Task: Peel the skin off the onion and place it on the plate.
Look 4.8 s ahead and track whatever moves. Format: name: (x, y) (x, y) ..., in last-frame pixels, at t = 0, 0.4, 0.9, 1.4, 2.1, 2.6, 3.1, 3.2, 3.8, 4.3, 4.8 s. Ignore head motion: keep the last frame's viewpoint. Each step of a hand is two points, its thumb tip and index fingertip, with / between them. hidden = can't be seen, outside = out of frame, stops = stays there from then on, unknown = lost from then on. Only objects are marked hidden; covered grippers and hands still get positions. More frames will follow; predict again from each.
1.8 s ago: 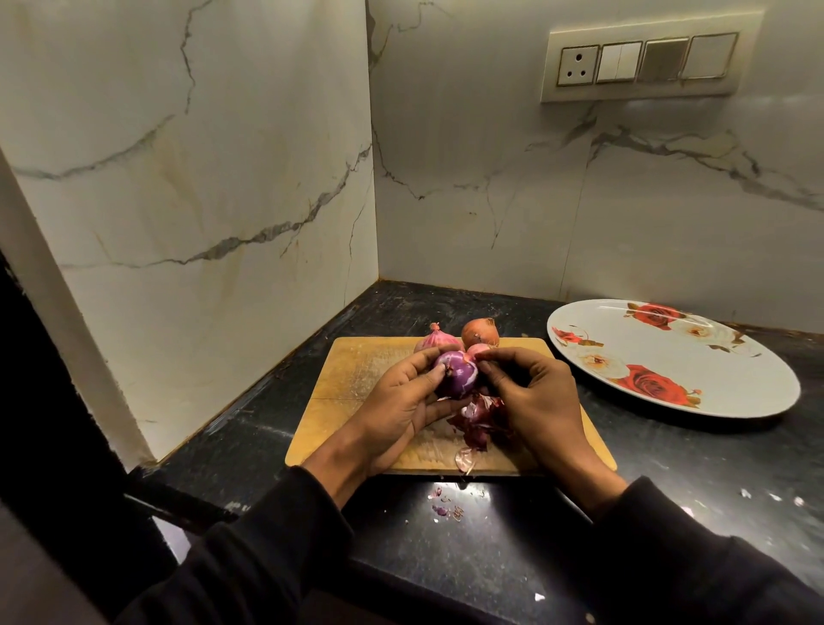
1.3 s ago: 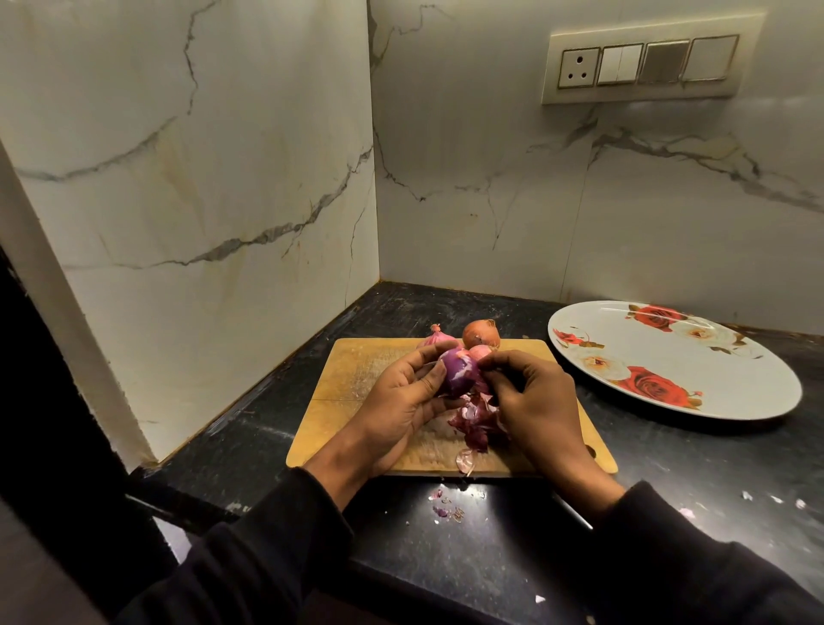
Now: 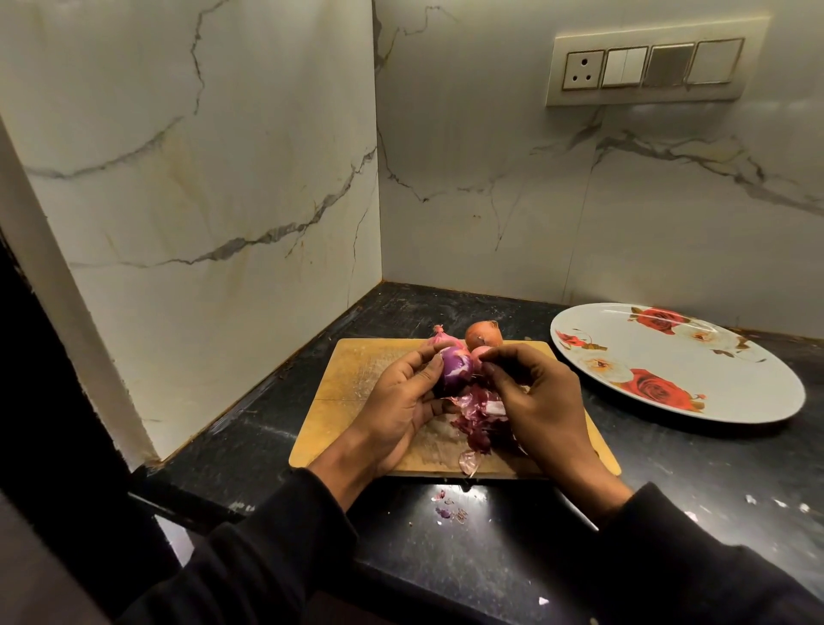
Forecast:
left hand: (441, 359)/(456, 345) (455, 376)/(460, 348) (461, 383)/(465, 348) (448, 367)/(460, 343) (439, 358)/(462, 352) (440, 352)/(449, 340) (451, 362)/(449, 351) (451, 362)/(450, 353) (453, 366)/(458, 364) (457, 371)/(466, 351) (444, 359)/(463, 343)
right hand: (482, 367)/(478, 348) (476, 370)/(475, 342) (483, 371)/(480, 348) (488, 366)/(483, 348) (478, 387)/(470, 359) (486, 377)/(470, 372) (468, 371)/(467, 339) (467, 373)/(465, 344) (482, 367)/(474, 353) (492, 355)/(483, 335) (477, 372)/(478, 357)

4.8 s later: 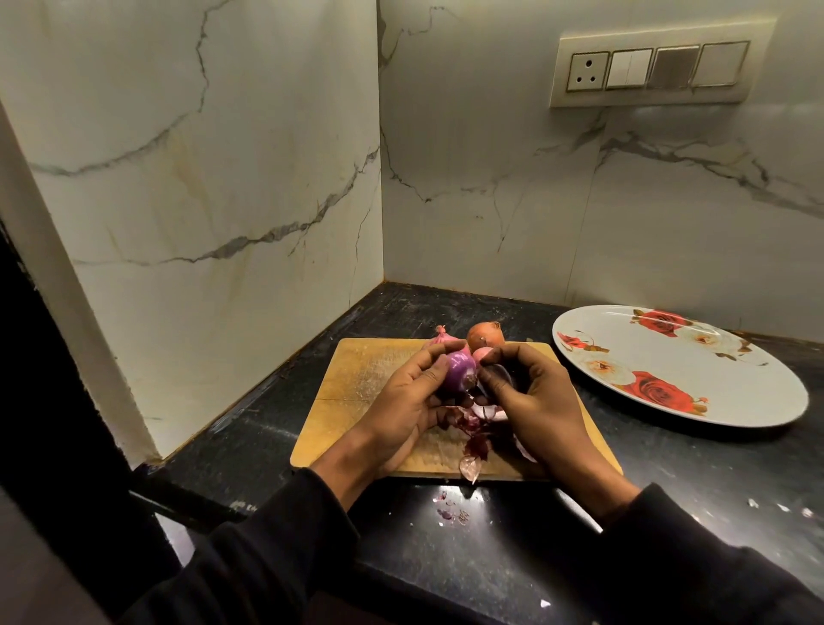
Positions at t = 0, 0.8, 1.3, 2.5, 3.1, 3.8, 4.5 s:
left hand: (447, 359)/(466, 343) (453, 364)/(466, 360) (459, 368)/(465, 362) (442, 354)/(462, 358) (440, 354)/(469, 366) (439, 353)/(456, 361) (459, 368)/(459, 370)
right hand: (479, 373)/(480, 358) (471, 385)/(476, 367) (478, 382)/(475, 368) (467, 380)/(473, 361) (473, 380)/(474, 369) stops

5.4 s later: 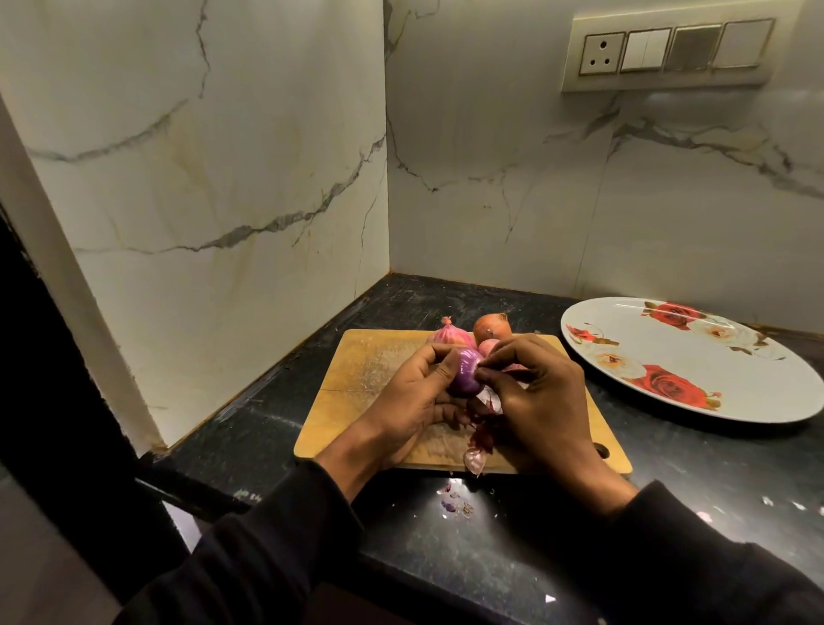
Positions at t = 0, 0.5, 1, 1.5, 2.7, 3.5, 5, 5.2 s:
small purple onion: (467, 371) (466, 368) (456, 359) (463, 363) (465, 372) (470, 368) (607, 325) (655, 330)
left hand: (460, 355)/(473, 353) (458, 351)/(466, 347) (442, 342)/(460, 334) (463, 367)/(469, 336) (462, 363)/(474, 340) (449, 351)/(466, 343) (604, 343)/(591, 305) (650, 342)/(636, 309)
right hand: (483, 373)/(484, 365) (492, 370)/(480, 362) (480, 369)/(477, 358) (483, 361)/(481, 341) (477, 372)/(476, 360) (463, 385)/(467, 334) (600, 352)/(613, 305) (649, 352)/(660, 307)

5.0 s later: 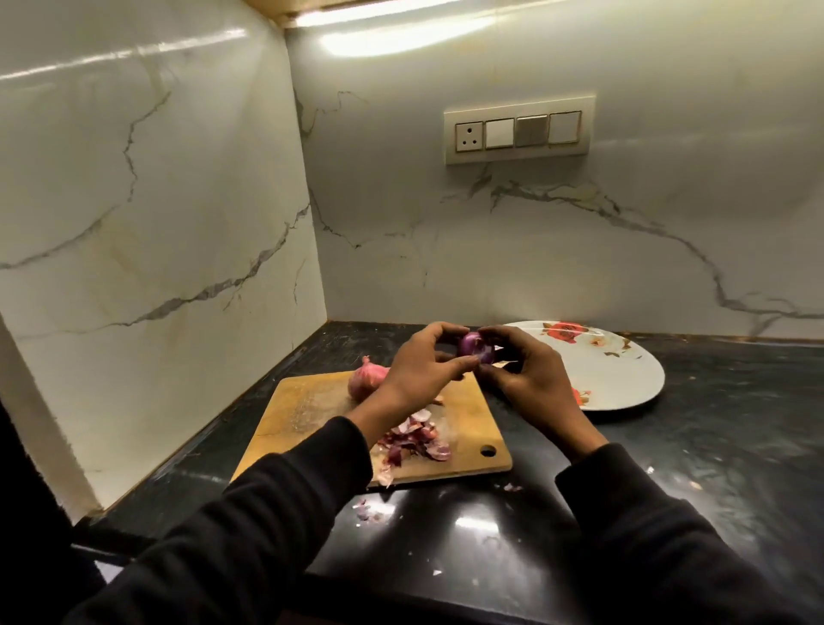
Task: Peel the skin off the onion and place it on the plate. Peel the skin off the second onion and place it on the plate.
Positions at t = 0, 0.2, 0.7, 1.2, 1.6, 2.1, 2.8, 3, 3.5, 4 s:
small purple onion: (475, 348) (516, 348) (530, 377) (532, 375) (534, 376) (528, 381) stops
left hand: (476, 362)/(466, 334) (516, 358)/(505, 333) (534, 382)/(521, 368) (534, 383)/(521, 367) (534, 384)/(517, 357) (487, 371)/(480, 349) (399, 383)/(398, 373) (394, 384)/(393, 373) (389, 383)/(389, 372) (393, 394)/(391, 374)
right hand: (476, 370)/(480, 332) (517, 365)/(520, 329) (532, 387)/(536, 364) (536, 386)/(543, 357) (536, 387)/(545, 353) (508, 375)/(509, 346) (410, 383)/(406, 363) (410, 384)/(405, 369) (421, 377)/(415, 373) (395, 391)/(398, 363)

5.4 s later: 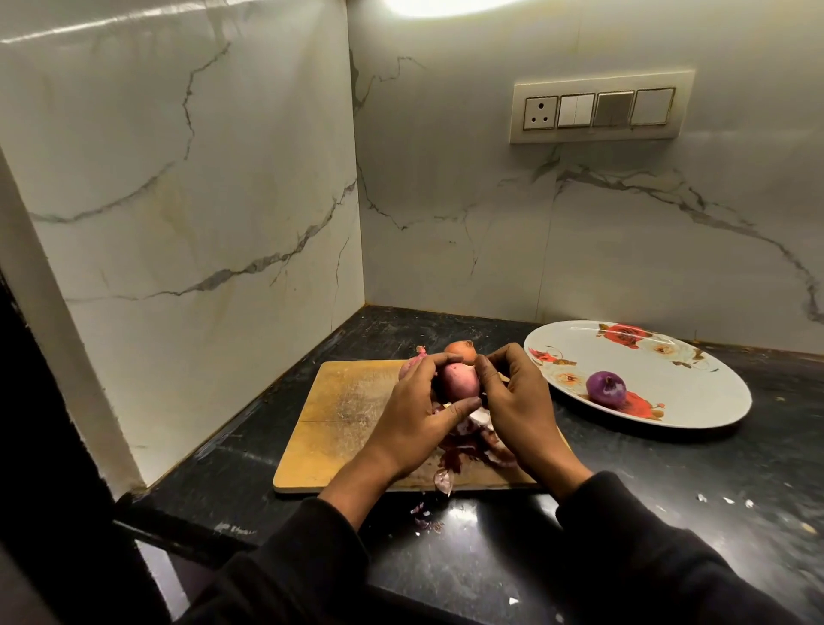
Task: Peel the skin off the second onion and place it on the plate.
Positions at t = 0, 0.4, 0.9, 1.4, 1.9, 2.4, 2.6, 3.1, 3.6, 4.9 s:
pink-skinned onion: (460, 381) (453, 380) (440, 381) (437, 383) (427, 386) (434, 383) (426, 387) (423, 394) (415, 384) (435, 392)
left hand: (482, 402)/(462, 358) (466, 389)/(462, 356) (436, 354)/(451, 363) (430, 345)/(454, 382) (413, 341)/(442, 373) (428, 343)/(447, 368) (417, 337)/(450, 398) (421, 341)/(445, 400) (402, 341)/(436, 370) (422, 347)/(431, 370)
right hand: (479, 356)/(482, 370) (466, 357)/(463, 382) (454, 360)/(444, 381) (455, 360)/(454, 388) (438, 373)/(445, 402) (444, 367)/(443, 399) (440, 372)/(448, 403) (436, 378)/(445, 405) (437, 370)/(444, 399) (443, 382)/(443, 374)

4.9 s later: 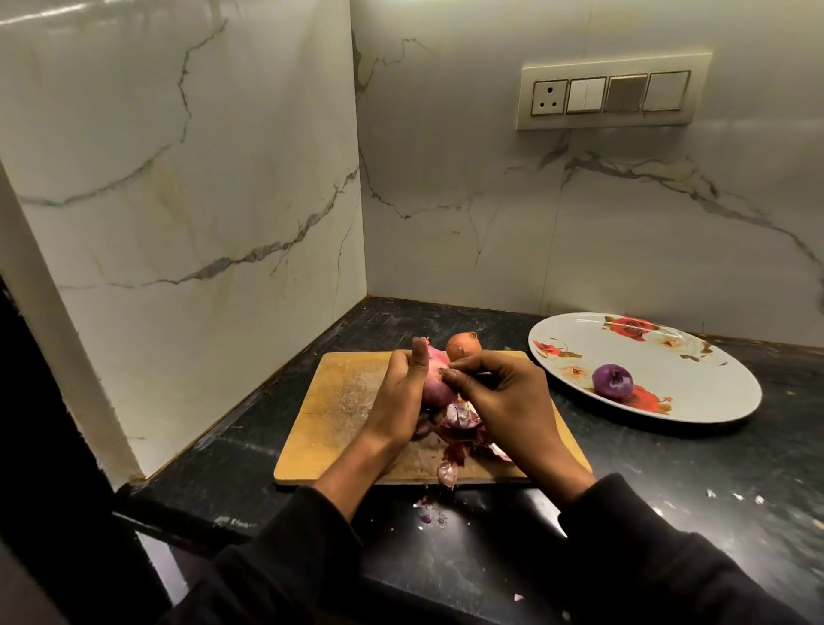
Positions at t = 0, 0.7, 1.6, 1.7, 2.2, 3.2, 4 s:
pink-skinned onion: (438, 384) (454, 373) (442, 364) (440, 365) (438, 374) (444, 376) (457, 379)
left hand: (425, 338)/(434, 361) (450, 359)/(445, 354) (425, 346)/(441, 343) (424, 344)/(438, 343) (434, 345)/(442, 355) (437, 355)/(444, 355) (443, 360)/(459, 355)
right hand: (447, 374)/(447, 366) (473, 358)/(471, 356) (475, 363)/(466, 357) (469, 361)/(464, 350) (458, 371)/(454, 358) (457, 361)/(454, 347) (480, 352)/(477, 350)

